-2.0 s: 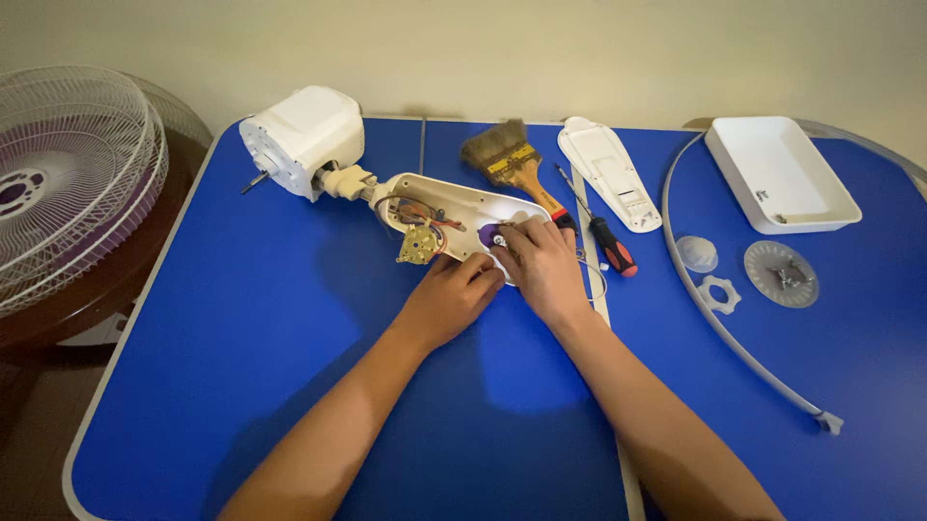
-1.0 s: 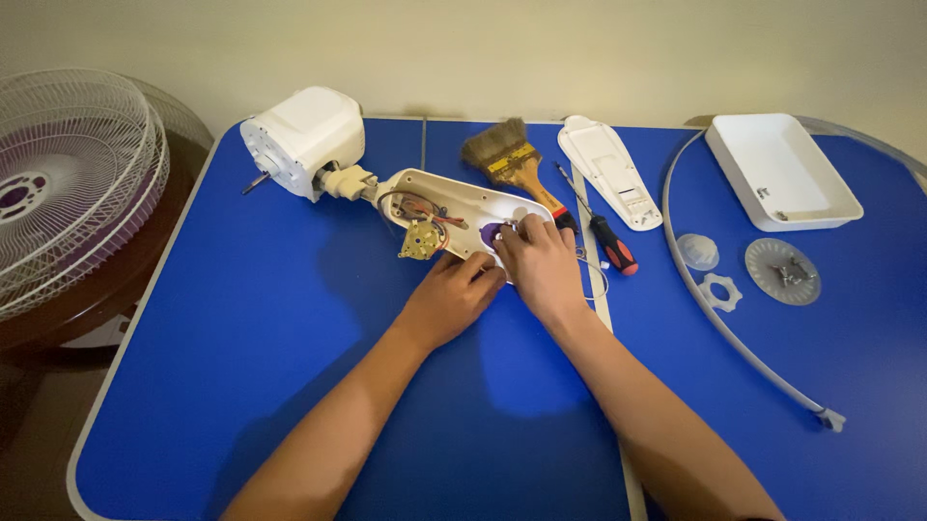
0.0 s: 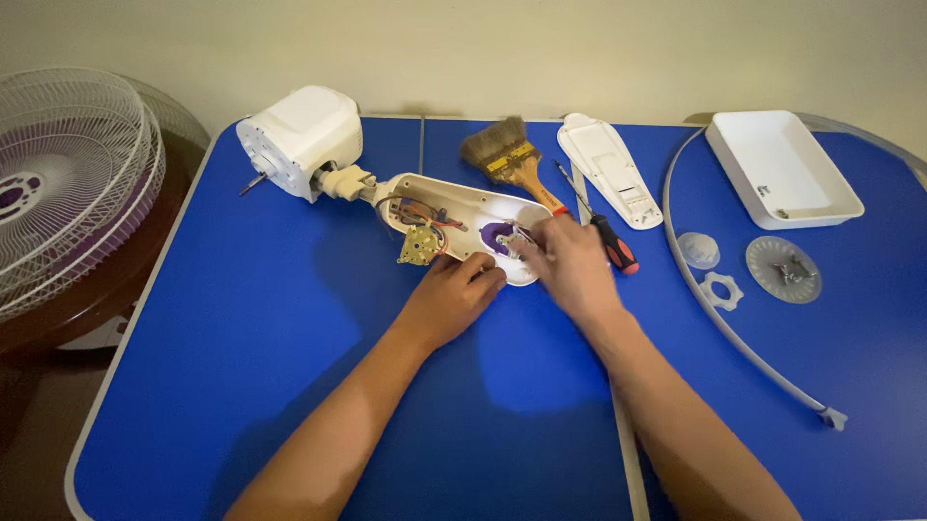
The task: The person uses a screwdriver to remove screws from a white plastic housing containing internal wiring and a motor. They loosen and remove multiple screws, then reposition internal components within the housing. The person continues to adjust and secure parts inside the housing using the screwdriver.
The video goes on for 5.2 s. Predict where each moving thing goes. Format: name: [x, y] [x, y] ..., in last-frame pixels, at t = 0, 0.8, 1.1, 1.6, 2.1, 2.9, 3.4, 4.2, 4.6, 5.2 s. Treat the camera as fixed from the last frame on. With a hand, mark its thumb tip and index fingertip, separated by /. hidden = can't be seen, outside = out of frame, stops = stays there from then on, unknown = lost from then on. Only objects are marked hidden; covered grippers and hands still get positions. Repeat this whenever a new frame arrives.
red and black screwdriver: [603, 227] [633, 193] [618, 229] [617, 261] [588, 270] [585, 268] [570, 283] [569, 266] stops
left hand: [497, 290]/[499, 281] [494, 287]/[502, 266] [491, 284]/[495, 265] [487, 276]/[487, 256] stops
right hand: [520, 246]/[535, 236] [641, 204]/[649, 207] [630, 238]/[643, 219] [640, 258]/[671, 240] [601, 279]/[635, 272] [598, 279]/[628, 272] [575, 299]/[594, 297] [585, 291]/[605, 260] [589, 289]/[591, 254] [588, 283]/[591, 263]

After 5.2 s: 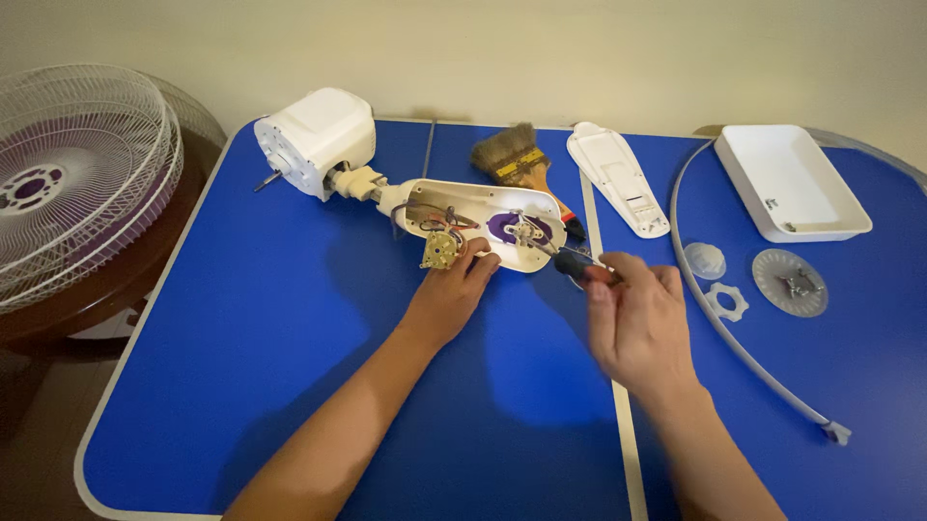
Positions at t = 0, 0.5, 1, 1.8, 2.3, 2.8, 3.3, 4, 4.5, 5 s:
right hand: [596, 284]/[600, 265] [589, 257]/[602, 225] [593, 262]/[592, 234] [589, 273]/[586, 252] [594, 275]/[586, 246] [606, 265]/[608, 238] [593, 275]/[603, 244] [590, 273]/[593, 241] [583, 273]/[585, 245] [574, 275]/[589, 268]

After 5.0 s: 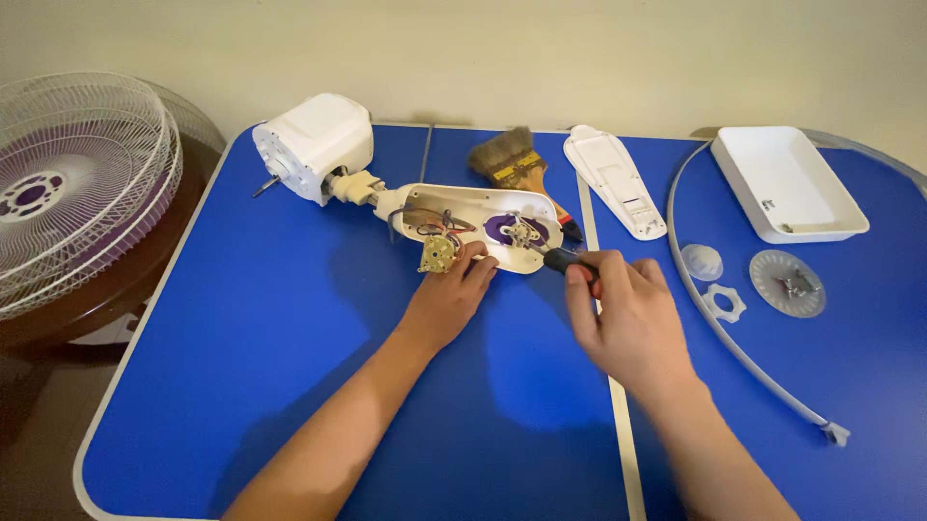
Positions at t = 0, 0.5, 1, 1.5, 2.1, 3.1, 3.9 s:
red and black screwdriver: [561, 260] [561, 259] [555, 258] [557, 264] [548, 265] [625, 203] [597, 221]
right hand: [571, 274]/[585, 267] [569, 286]/[582, 257] [557, 264]/[578, 259] [561, 297]/[570, 265] [541, 278]/[568, 269] [651, 222]/[658, 206] [602, 255]/[607, 230]

